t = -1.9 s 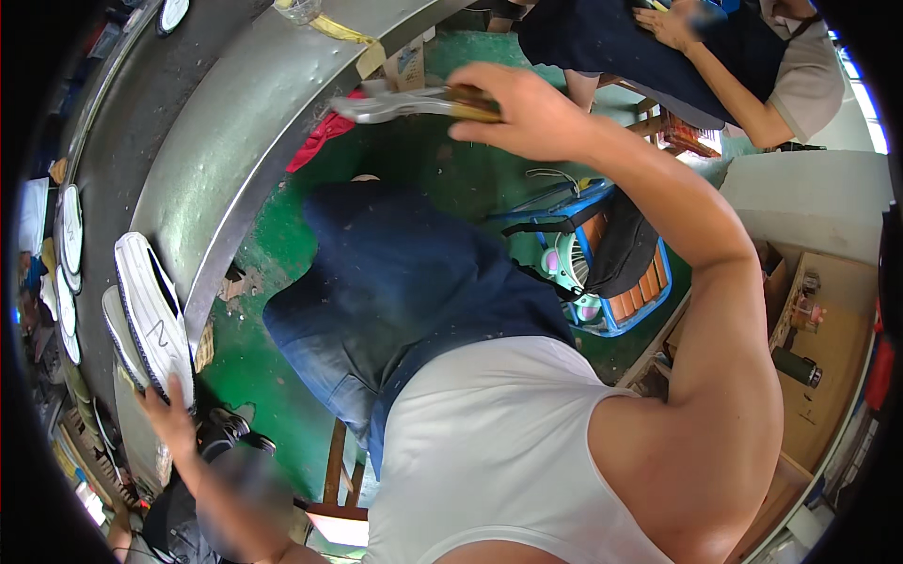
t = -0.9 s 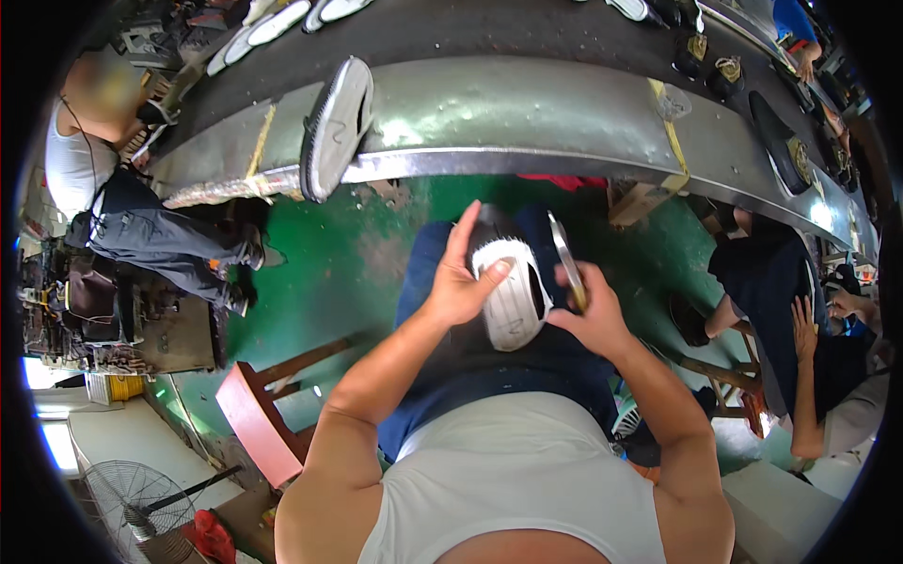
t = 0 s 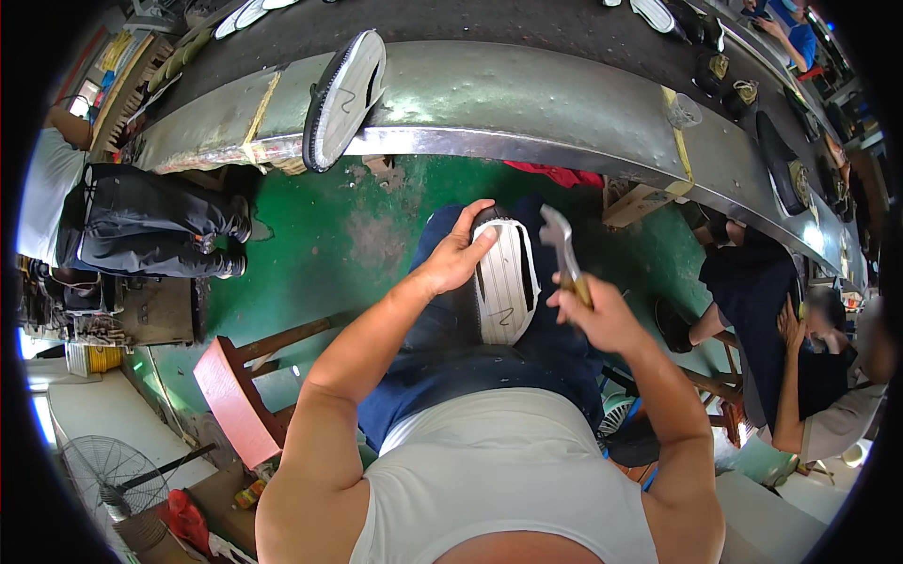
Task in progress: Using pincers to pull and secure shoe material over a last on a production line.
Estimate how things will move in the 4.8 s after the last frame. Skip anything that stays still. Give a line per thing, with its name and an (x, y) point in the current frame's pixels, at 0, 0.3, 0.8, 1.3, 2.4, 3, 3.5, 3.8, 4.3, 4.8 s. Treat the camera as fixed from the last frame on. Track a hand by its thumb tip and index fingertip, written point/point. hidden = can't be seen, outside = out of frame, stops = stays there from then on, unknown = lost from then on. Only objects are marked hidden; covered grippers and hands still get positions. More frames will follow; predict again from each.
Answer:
metal lasting pincers: (566, 257) (540, 272) (528, 258) (524, 249) (550, 233) (557, 280) (537, 305) (524, 313) (531, 268) (553, 232)
black shoe on last, white insole: (504, 278) (506, 279) (495, 275) (495, 273) (500, 273) (519, 279) (527, 276) (515, 276) (520, 272) (517, 267)
left hand: (498, 233)/(495, 202) (504, 232)/(502, 202) (485, 226)/(482, 202) (487, 220)/(483, 203) (478, 267)/(467, 236) (492, 298)/(510, 255) (508, 327)/(488, 274) (484, 274)/(491, 272) (489, 273)/(486, 256) (511, 282)/(512, 247)
right hand: (562, 289)/(556, 280) (540, 303)/(528, 300) (532, 283)/(527, 284) (528, 273)/(531, 278) (531, 266)/(553, 261) (547, 308)/(546, 301) (568, 325)/(563, 300) (542, 338)/(549, 328) (557, 288)/(556, 262) (556, 262)/(564, 260)

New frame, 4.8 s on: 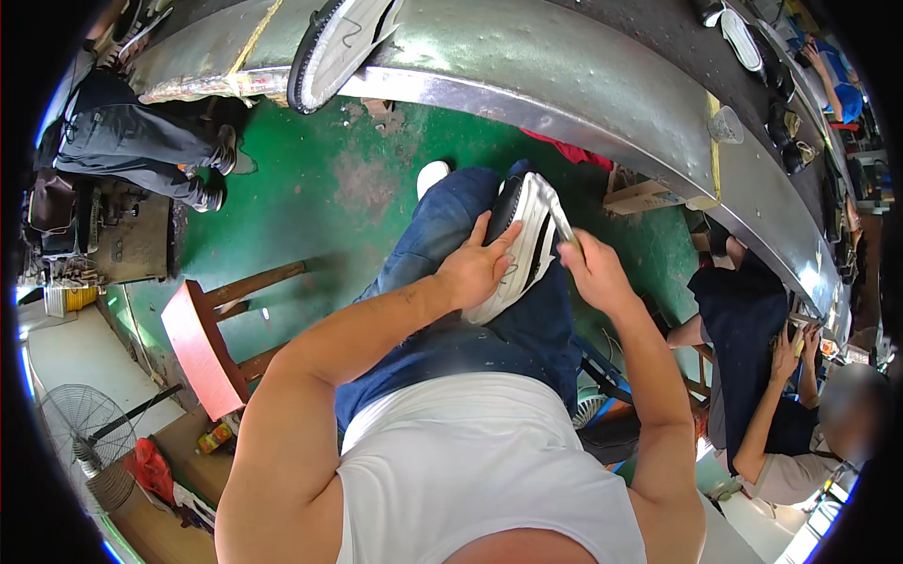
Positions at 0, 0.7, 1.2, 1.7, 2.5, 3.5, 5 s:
metal lasting pincers: (560, 220) (564, 279) (578, 286) (530, 267) (530, 277) (524, 297) (538, 288)
black shoe on last, white insole: (514, 248) (521, 253) (504, 265) stops
left hand: (504, 263)/(511, 226) (483, 302)/(485, 233) (552, 179)/(534, 184) (480, 228)/(499, 242) (512, 228)/(505, 217) (517, 242)/(515, 230) (489, 321)/(463, 252)
right hand: (558, 253)/(565, 251) (550, 310)/(547, 303) (569, 318)/(565, 310) (547, 301)/(553, 290) (525, 292)/(514, 297) (546, 320)/(545, 300) (545, 330)/(549, 332)

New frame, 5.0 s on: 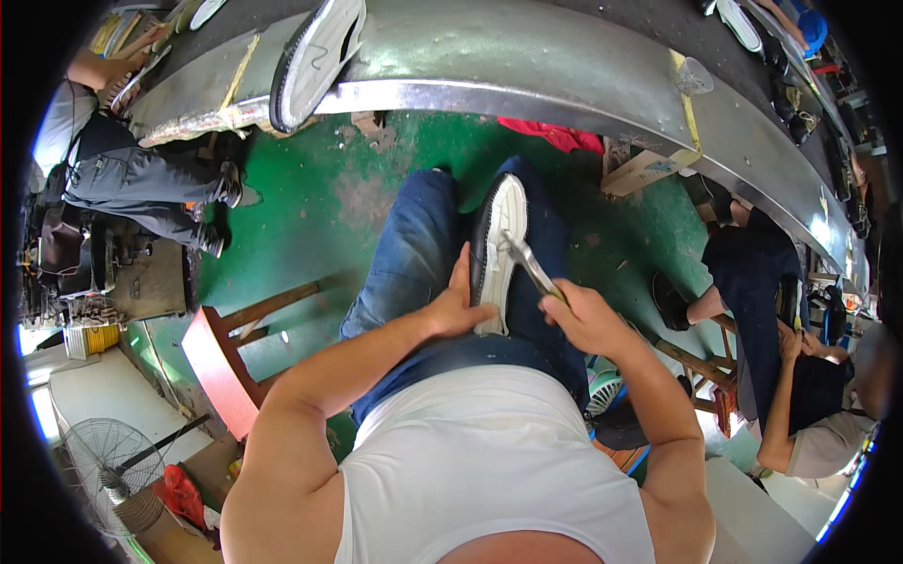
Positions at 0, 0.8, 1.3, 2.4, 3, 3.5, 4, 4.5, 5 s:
metal lasting pincers: (533, 268) (558, 271) (562, 263) (505, 281) stops
black shoe on last, white insole: (498, 254) outside outside outside outside outside (393, 27) (396, 21) outside
black shoe on last, white insole: (317, 61) (325, 70) (328, 74) (480, 232) (471, 213) stops
left hand: (491, 308)/(460, 245) outside (374, 4)/outside (481, 210)/(467, 200) (438, 195)/(439, 183) (504, 65)/outside (464, 110)/(435, 56) (456, 108)/(436, 9) outside
right hand: (544, 308)/(551, 311) (561, 283)/(550, 292) (568, 276)/(553, 287) (517, 265)/(529, 232) outside outside (438, 103)/(432, 61) (441, 107)/(469, 21) (401, 28)/outside

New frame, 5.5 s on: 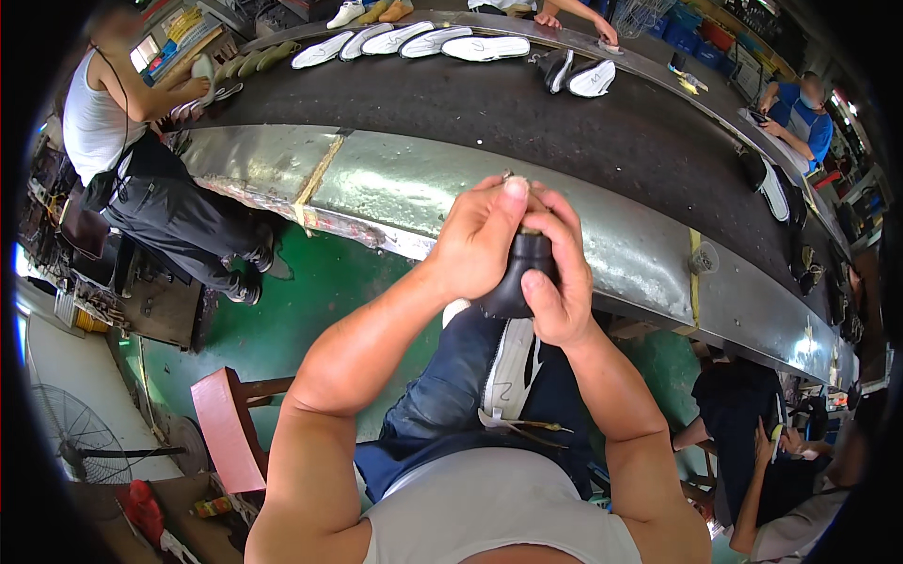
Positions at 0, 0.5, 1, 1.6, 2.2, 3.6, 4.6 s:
black shoe on last, white insole: (519, 257) (520, 199) (491, 150) (506, 229) (503, 255) (518, 250) (634, 168)
left hand: (518, 183)/(546, 228) (526, 99)/(548, 155) (470, 58)/(498, 90) (517, 265)/(497, 205) (526, 317)/(523, 281) (519, 191)/(546, 219) (498, 337)/(486, 316)
right hand: (521, 281)/(524, 218) (546, 181)/(538, 142) (516, 152)/(528, 105) (531, 241)/(534, 196) (544, 301)/(552, 259) (530, 249)/(528, 232) (667, 180)/(662, 163)

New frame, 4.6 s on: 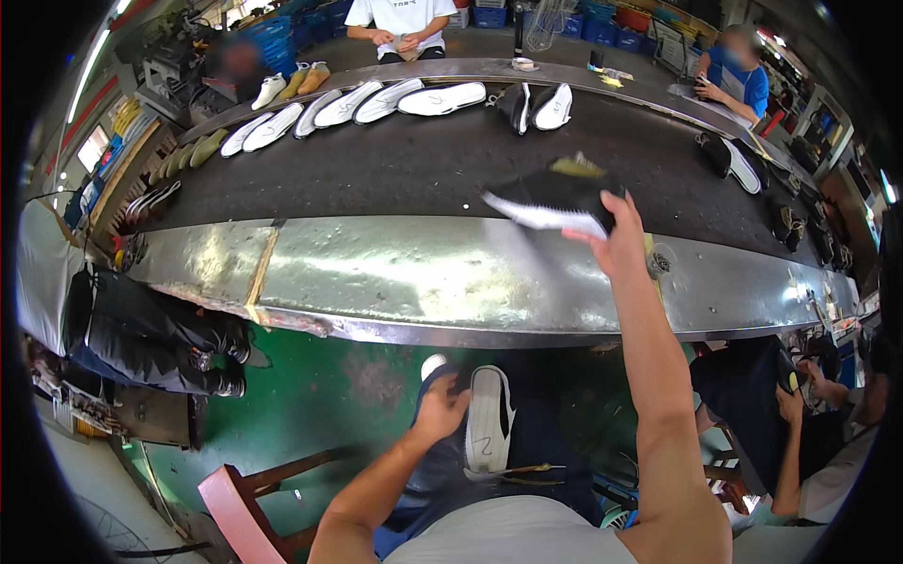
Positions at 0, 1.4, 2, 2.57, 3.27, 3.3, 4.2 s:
metal lasting pincers: (516, 472) (567, 461) (507, 448) (499, 433) (520, 430) (522, 429) (522, 463)
black shoe on last, white insole: (557, 199) (644, 199) stops
black shoe on last, white insole: (488, 420) (485, 460) (467, 471) (465, 452) (482, 447) (484, 447) (516, 449)
left hand: (470, 391)/(454, 372) (482, 414)/(472, 378) (461, 428)/(457, 400) (459, 413)/(459, 392) (465, 459)/(454, 423) (467, 460)/(456, 422) (498, 453)/(500, 427)
right hand: (601, 195)/(593, 177) (567, 489)/(552, 473) (509, 467)/(505, 468) (513, 453)/(523, 446) (505, 460)/(516, 450) (509, 461)/(518, 451) (547, 481)/(553, 469)

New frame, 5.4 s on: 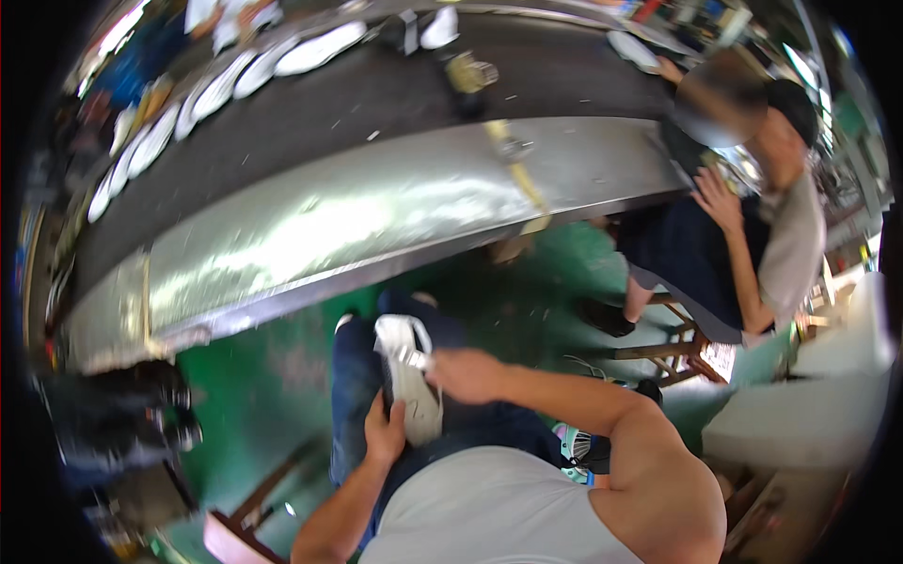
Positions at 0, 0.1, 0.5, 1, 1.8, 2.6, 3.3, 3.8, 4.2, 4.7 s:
metal lasting pincers: (418, 361) (432, 378) (493, 355) (481, 355) (455, 373) (451, 380) (440, 340) (451, 392) (474, 400) (486, 415)
black shoe on last, white insole: (409, 378) (418, 377) (410, 353) (412, 377) (428, 375) (426, 375) (429, 377) (430, 376) (431, 380) (441, 374)
left hand: (402, 402)/(386, 384) (420, 415)/(393, 382) (377, 385)/(339, 323) (413, 363)/(402, 334) (412, 365)/(403, 379) (417, 348)/(416, 338) (435, 352)/(411, 341) (436, 352)/(409, 341) (434, 378)/(413, 344) (440, 389)/(404, 351)
right hand: (432, 373)/(442, 366) (445, 388)/(456, 383) (489, 368)/(485, 379) (481, 380)/(479, 380) (474, 394)/(481, 392) (454, 397)/(449, 406) (460, 353)/(477, 360) (484, 400)/(472, 376) (494, 414)/(489, 405) (506, 429)/(508, 424)

